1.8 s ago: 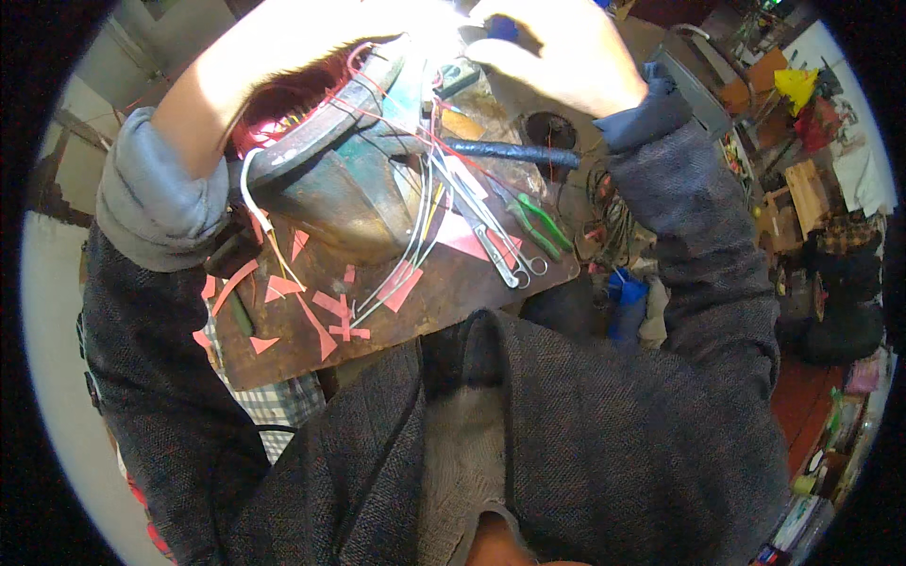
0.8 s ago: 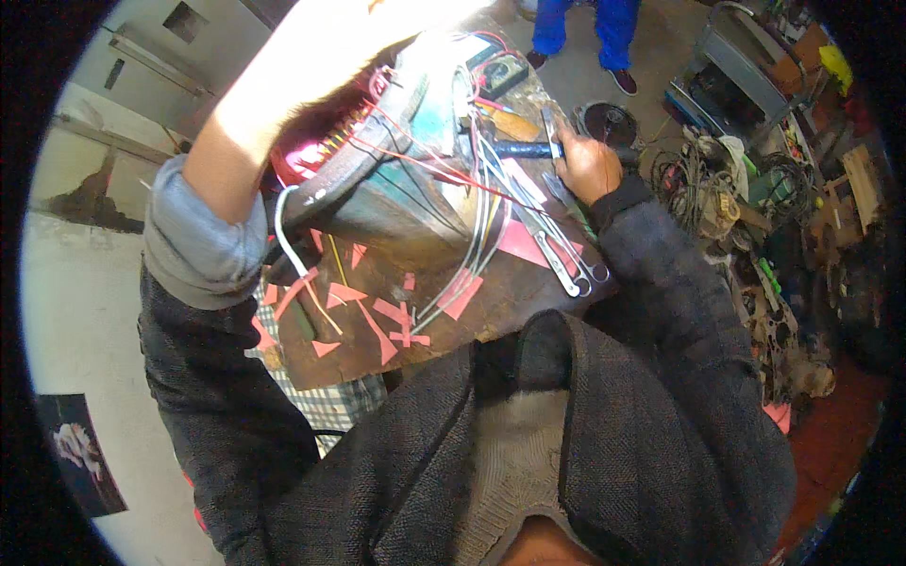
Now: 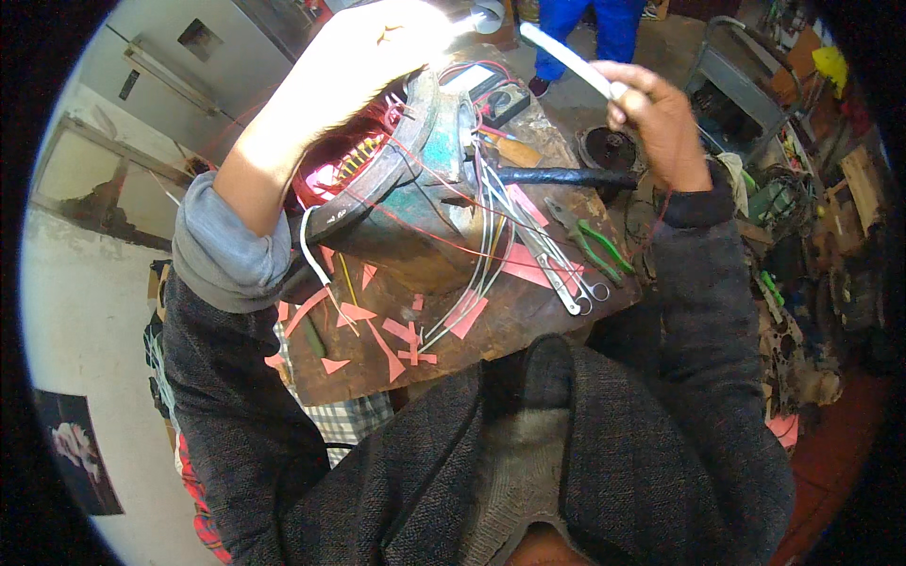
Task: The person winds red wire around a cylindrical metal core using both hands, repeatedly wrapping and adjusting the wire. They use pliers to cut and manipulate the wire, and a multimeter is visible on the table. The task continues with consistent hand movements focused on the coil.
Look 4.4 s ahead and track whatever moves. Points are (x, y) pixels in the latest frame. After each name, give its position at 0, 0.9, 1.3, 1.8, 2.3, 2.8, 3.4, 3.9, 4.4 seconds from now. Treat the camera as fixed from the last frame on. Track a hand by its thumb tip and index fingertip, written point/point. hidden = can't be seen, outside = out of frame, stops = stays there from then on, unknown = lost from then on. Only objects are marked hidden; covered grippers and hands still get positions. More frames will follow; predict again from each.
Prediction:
flat metal scraper blade: (573, 61) (504, 64) (595, 4) (607, 3) (545, 21) (573, 24) (551, 37) (566, 35) (589, 9)
left hand: (443, 48)/(443, 48) (448, 45)/(458, 33) (442, 38)/(463, 28) (440, 33)/(464, 20) (435, 36)/(467, 22) (429, 35)/(458, 24) (435, 35)/(464, 26) stops
right hand: (613, 94)/(590, 79) (536, 70)/(531, 52) (500, 23)/(500, 9) outside (479, 34)/(475, 19) (492, 25)/(487, 17) (494, 27)/(491, 13) (492, 30)/(487, 20) (523, 10)/outside

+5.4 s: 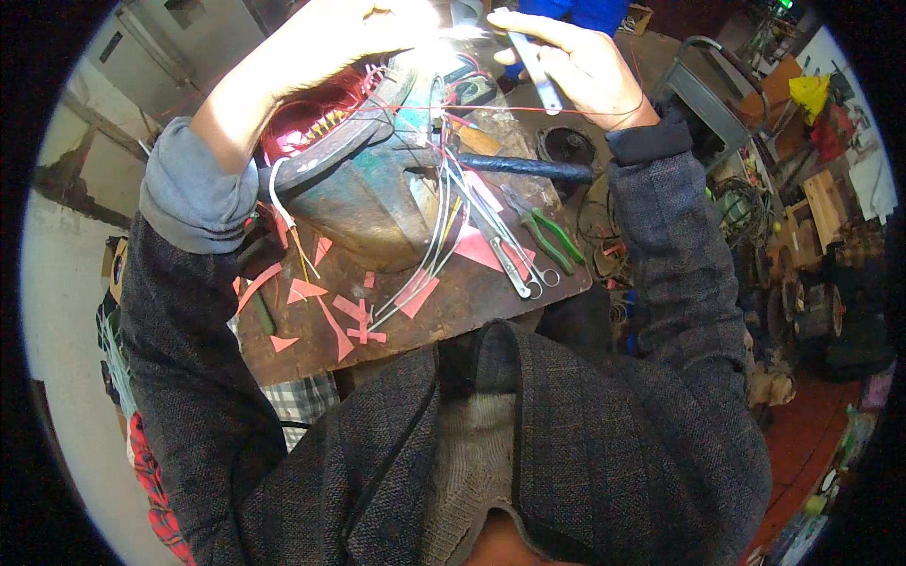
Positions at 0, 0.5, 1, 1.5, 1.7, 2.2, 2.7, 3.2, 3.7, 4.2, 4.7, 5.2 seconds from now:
flat metal scraper blade: (531, 61) (465, 48) (461, 40) (465, 45) (467, 46) (462, 49) (459, 56) hidden hidden hidden hidden hidden
left hand: (422, 37)/(420, 37) (427, 38)/(427, 36) (417, 42)/(423, 38) (420, 44)/(425, 38) (424, 47)/(428, 42) (422, 46)/(429, 44) (428, 43)/(437, 39) (426, 44)/(428, 34) outside outside outside/(364, 2) outside
right hand: (532, 47)/(499, 22) (478, 41)/(454, 32) (487, 36)/(480, 40) (460, 54)/(451, 44) (492, 55)/(491, 47) (494, 64)/(510, 51) (473, 65)/(480, 40) (513, 182)/(513, 172) (580, 256)/(580, 249) (586, 267)/(585, 261) stops

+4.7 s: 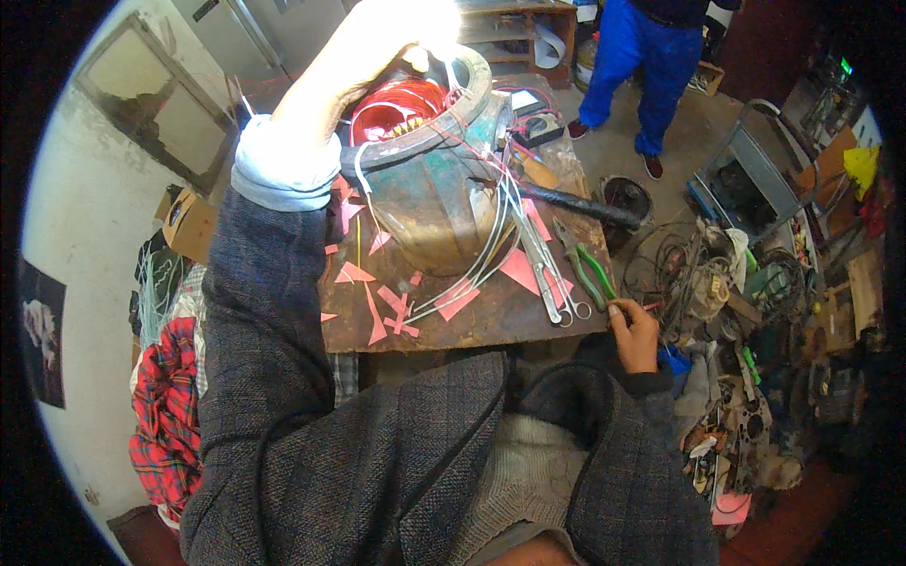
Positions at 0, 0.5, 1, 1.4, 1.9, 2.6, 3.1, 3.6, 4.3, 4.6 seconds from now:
flat metal scraper blade: hidden hidden hidden (230, 115) (360, 278) (400, 286) (414, 293) hidden hidden hidden
white-sleeved lead wire: (450, 68) (454, 63) (456, 39) stops
left hand: (444, 24)/(453, 30) (441, 21)/(448, 15) outside (217, 100)/(213, 68) (363, 258)/(354, 219) (398, 275)/(396, 243) (418, 287)/(415, 255) unknown
right hand: (614, 310)/(614, 305) (617, 312)/(618, 305) (619, 317)/(621, 311) (623, 340)/(627, 336) (619, 353)/(624, 348) (605, 366)/(611, 368) (604, 368)/(611, 370) (608, 372)/(616, 372) stops

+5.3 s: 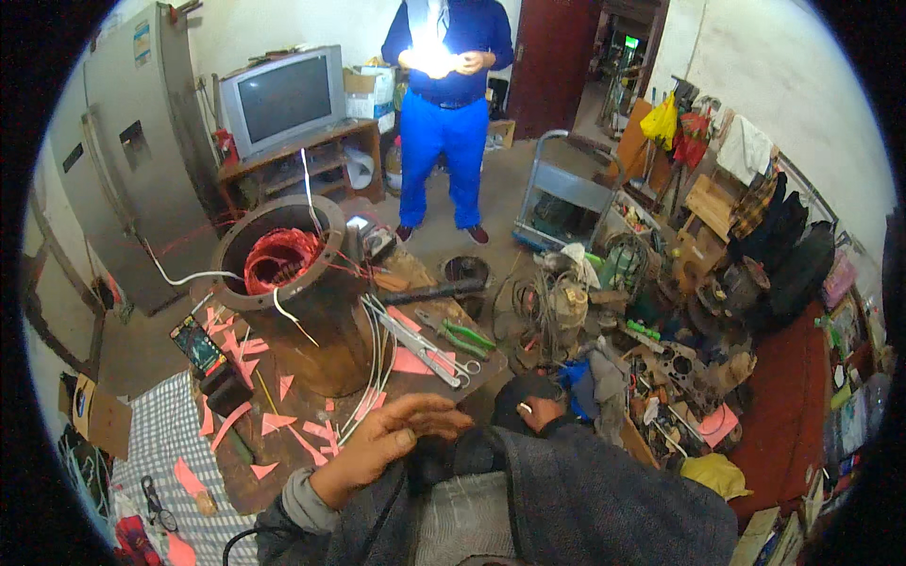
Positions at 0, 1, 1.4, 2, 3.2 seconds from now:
left hand: (414, 436)/(452, 402) (222, 104)/(217, 89) (149, 212)/(127, 192) (204, 319)/(198, 310) (112, 294)/(104, 291)

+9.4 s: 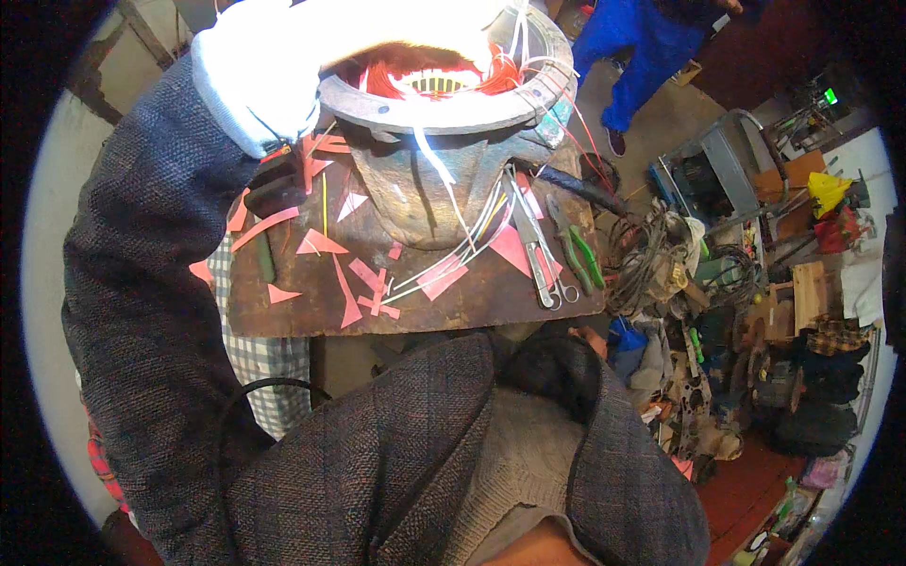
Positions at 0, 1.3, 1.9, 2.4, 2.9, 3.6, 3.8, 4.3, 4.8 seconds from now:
left hand: (482, 51)/(495, 39) (411, 17)/(404, 10) (381, 26)/(378, 19) (374, 30)/(369, 27) outside outside outside outside outside

